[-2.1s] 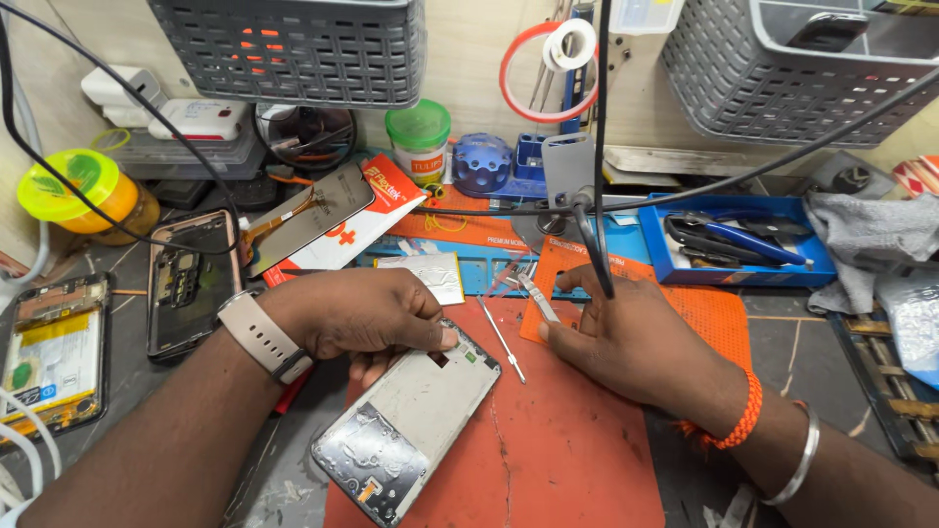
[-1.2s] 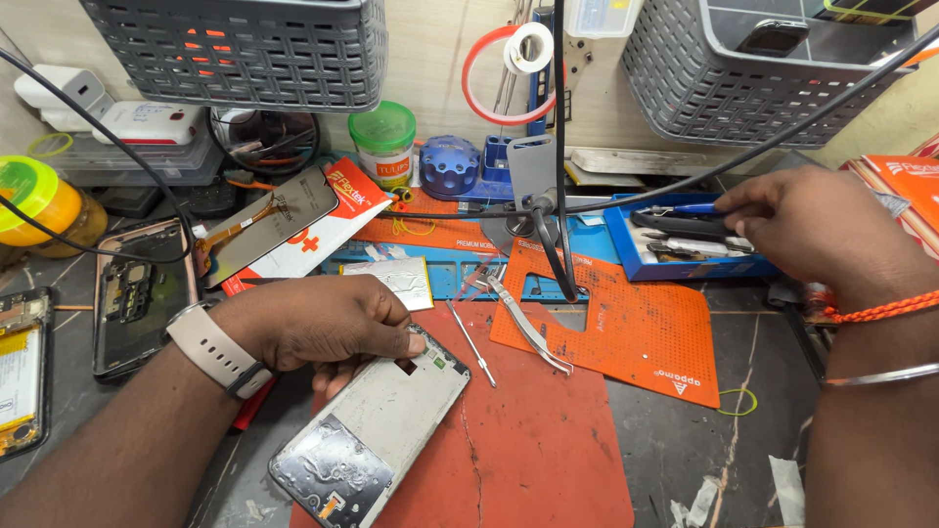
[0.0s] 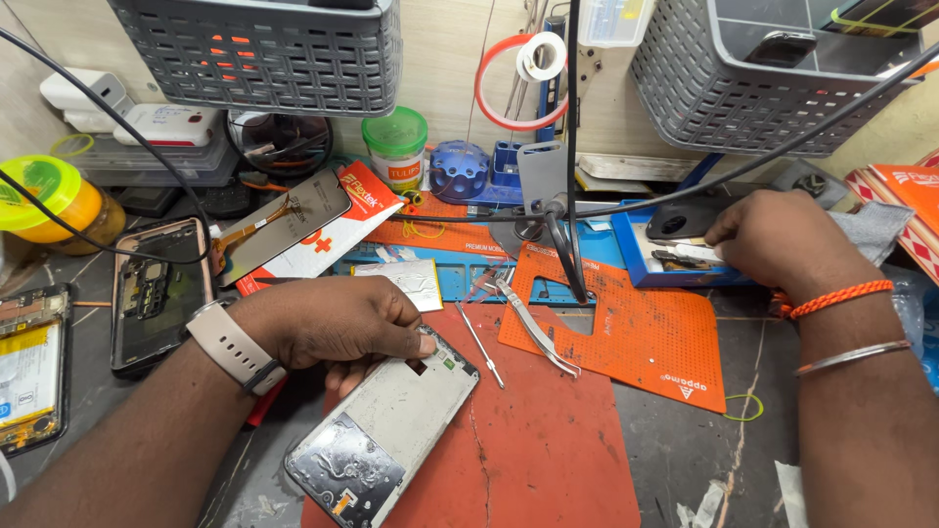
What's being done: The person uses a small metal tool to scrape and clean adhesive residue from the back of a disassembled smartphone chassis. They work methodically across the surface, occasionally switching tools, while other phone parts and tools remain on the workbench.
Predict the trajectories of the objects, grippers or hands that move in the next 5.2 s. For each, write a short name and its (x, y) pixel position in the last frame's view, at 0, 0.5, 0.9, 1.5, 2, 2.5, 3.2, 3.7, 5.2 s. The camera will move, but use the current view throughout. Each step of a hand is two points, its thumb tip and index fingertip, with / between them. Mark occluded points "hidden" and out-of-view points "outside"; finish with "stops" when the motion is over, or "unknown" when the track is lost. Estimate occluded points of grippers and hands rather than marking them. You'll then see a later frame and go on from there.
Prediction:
smartphone chassis: (383, 430) (382, 431) (384, 430) (392, 429) (397, 425) (404, 432) (398, 455) stops
long metal scalpel: hidden hidden hidden hidden (703, 247) (662, 434) (562, 475) (553, 480) (567, 475)
left hand: (426, 346)/(411, 376) (427, 346)/(407, 375) (428, 346)/(408, 375) (431, 348)/(412, 373) (423, 351)/(404, 374) (423, 359)/(407, 379) (425, 372)/(390, 390) stops
right hand: (729, 249)/(713, 239) (740, 261)/(722, 255) (745, 262)/(737, 254) (755, 258)/(744, 248) (745, 263)/(741, 248) (649, 437)/(669, 428) (516, 435)/(525, 430) (510, 445)/(524, 448) (518, 431)/(533, 446)

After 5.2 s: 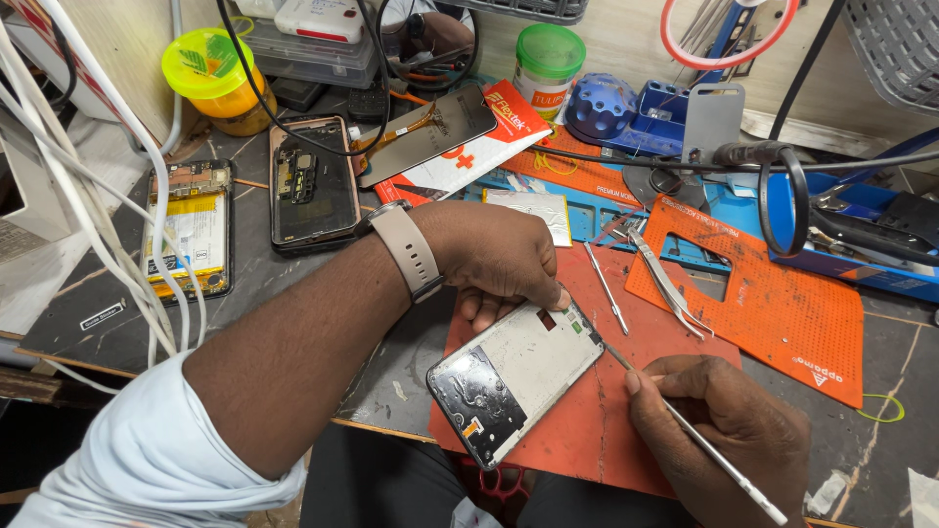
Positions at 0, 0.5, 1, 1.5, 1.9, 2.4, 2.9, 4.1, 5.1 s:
long metal scalpel: (694, 434) (692, 422) (663, 426) (715, 404) (694, 425) (677, 419) (689, 427) (702, 418) (691, 413)
right hand: (643, 381)/(657, 399) (633, 373)/(652, 386) (613, 382)/(644, 398) (646, 355)/(654, 348) (636, 383)/(649, 388) (614, 371)/(632, 377) (632, 374)/(650, 384) (633, 367)/(652, 371) (627, 370)/(649, 372)

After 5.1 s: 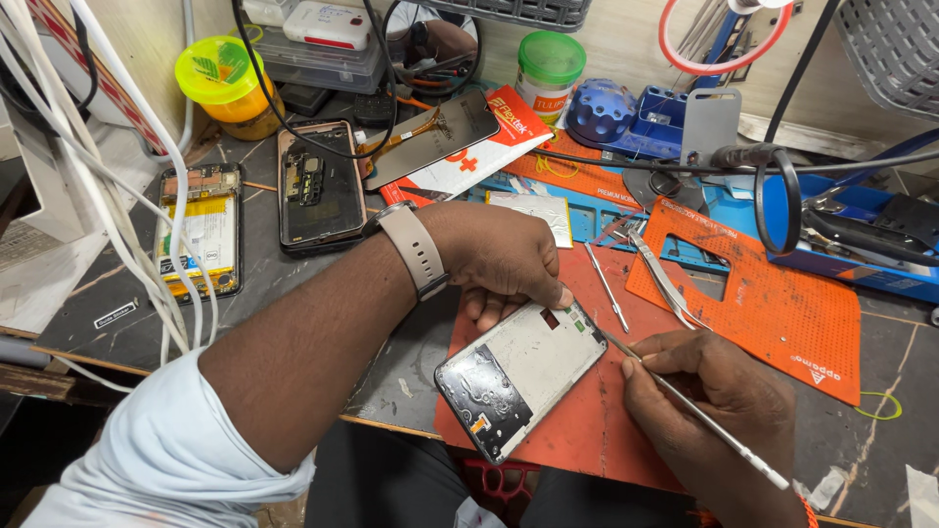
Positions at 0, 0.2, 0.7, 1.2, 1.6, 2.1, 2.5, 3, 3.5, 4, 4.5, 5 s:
long metal scalpel: (694, 409) (691, 409) (669, 395) (669, 402) (675, 419) (657, 371) (657, 386) (664, 407) (630, 360) (661, 370) (648, 362) (681, 372)
left hand: (560, 304)/(521, 317) (560, 303)/(523, 318) (560, 304)/(523, 319) (562, 303)/(519, 313) (561, 305)/(520, 316) (546, 316)/(520, 321) stops
right hand: (630, 367)/(652, 369) (630, 367)/(651, 369) (615, 358)/(632, 355) (620, 365)/(638, 366) (614, 366)/(632, 370) (604, 348)/(625, 349) (603, 359)/(608, 341) (603, 350)/(610, 341) (594, 349)/(602, 342) (604, 348)/(615, 339) (601, 341)/(613, 334) (607, 347)/(627, 342)

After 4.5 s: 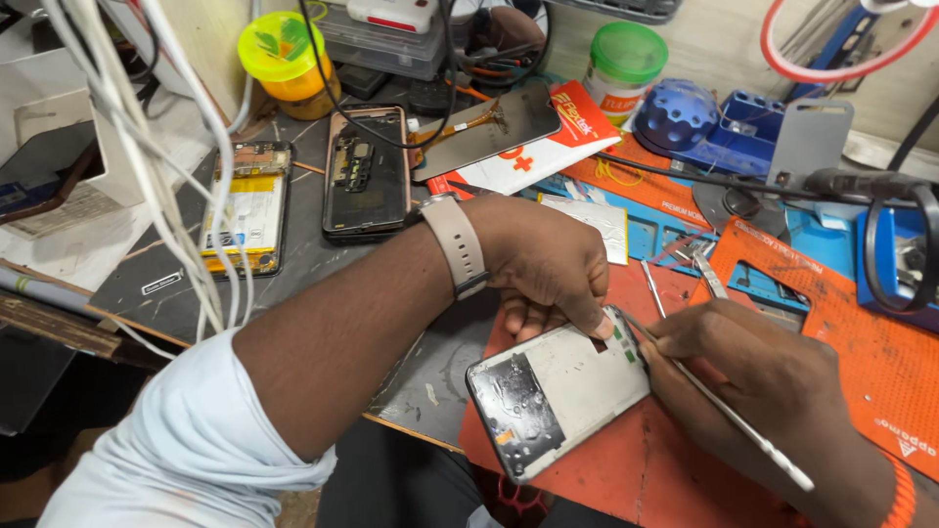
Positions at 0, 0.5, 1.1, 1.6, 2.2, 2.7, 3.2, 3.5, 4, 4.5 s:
smartphone chassis: (560, 393) (562, 389) (559, 385) (556, 385) (556, 388) (554, 386) (544, 389) (543, 386) (547, 381) (546, 379)
long metal scalpel: (714, 399) (753, 416) (744, 403) (756, 359) (738, 400) (738, 343) (754, 334) (743, 343) (761, 376) (732, 351)
right hand: (661, 369)/(676, 363) (668, 377)/(692, 375) (676, 373)/(710, 375) (670, 346)/(706, 348) (653, 360)/(677, 364) (658, 333)/(675, 339) (669, 327)/(683, 327) (654, 341)/(668, 341) (656, 362)/(689, 360) (658, 345)/(682, 345)

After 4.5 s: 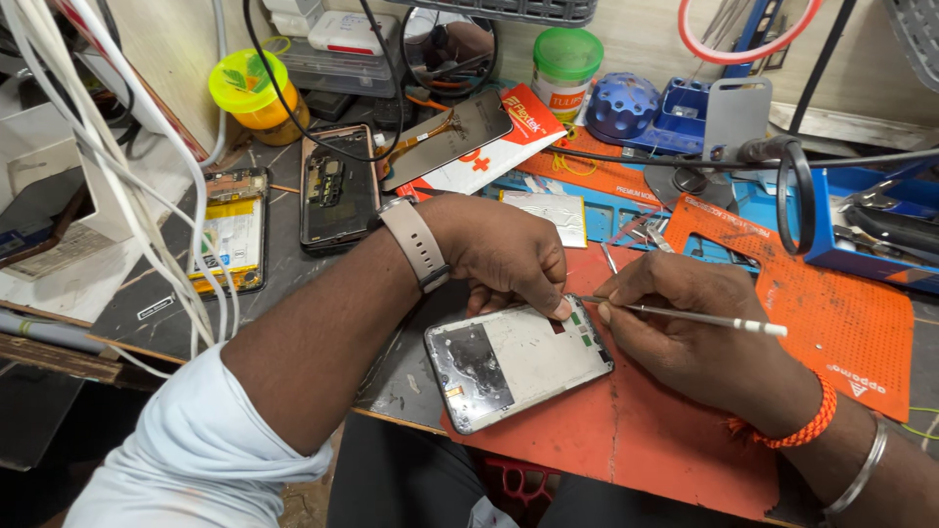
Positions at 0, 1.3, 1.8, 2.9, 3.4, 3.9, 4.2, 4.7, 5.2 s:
smartphone chassis: (518, 362) (522, 360) (522, 363) (503, 356) (492, 344) stops
long metal scalpel: (679, 314) (728, 333) (696, 316) (725, 323) (713, 327) (699, 323) (681, 330) (704, 331) (685, 319)
left hand: (565, 320)/(530, 324) (564, 317)/(533, 322) (566, 321)/(534, 328) (557, 341)/(509, 339) (539, 333)/(499, 314) stops
right hand: (613, 317)/(635, 314) (637, 345)/(655, 337) (623, 309)/(640, 304) (654, 296)/(668, 299) (630, 337)/(635, 325) (618, 335)/(626, 327) (607, 333)/(621, 320) (617, 333)/(631, 327) (606, 322)/(611, 310)

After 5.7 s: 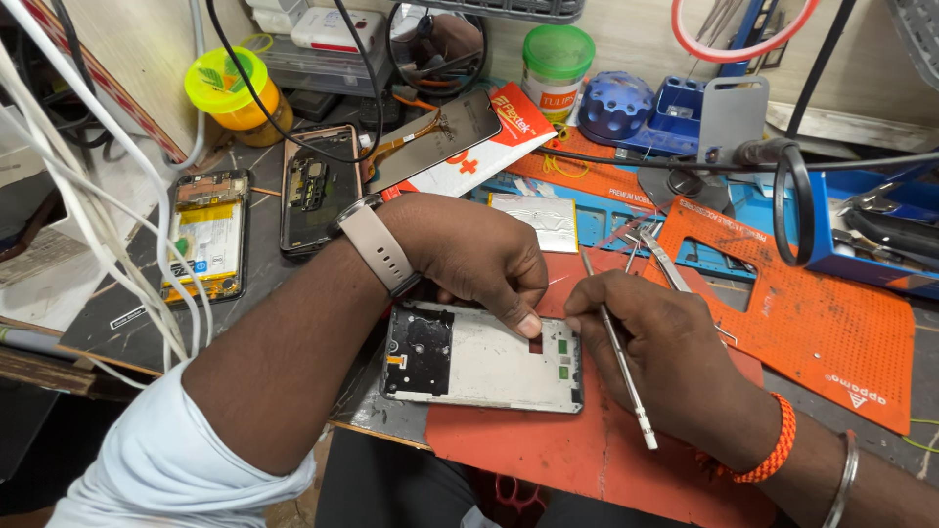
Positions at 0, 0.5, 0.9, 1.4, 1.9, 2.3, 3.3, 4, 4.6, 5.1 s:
long metal scalpel: (619, 352) (689, 338) (695, 337) (674, 317) (682, 331) (700, 329) (700, 331) (638, 336) (608, 351) (650, 344)
right hand: (577, 316)/(577, 308) (621, 324)/(612, 307) (613, 340)/(620, 337) (601, 331)/(613, 327) (605, 333)/(617, 331) (618, 334)/(631, 337) (617, 335)/(629, 337) (590, 310)/(596, 297) (581, 324)/(573, 305) (595, 310)/(583, 308)

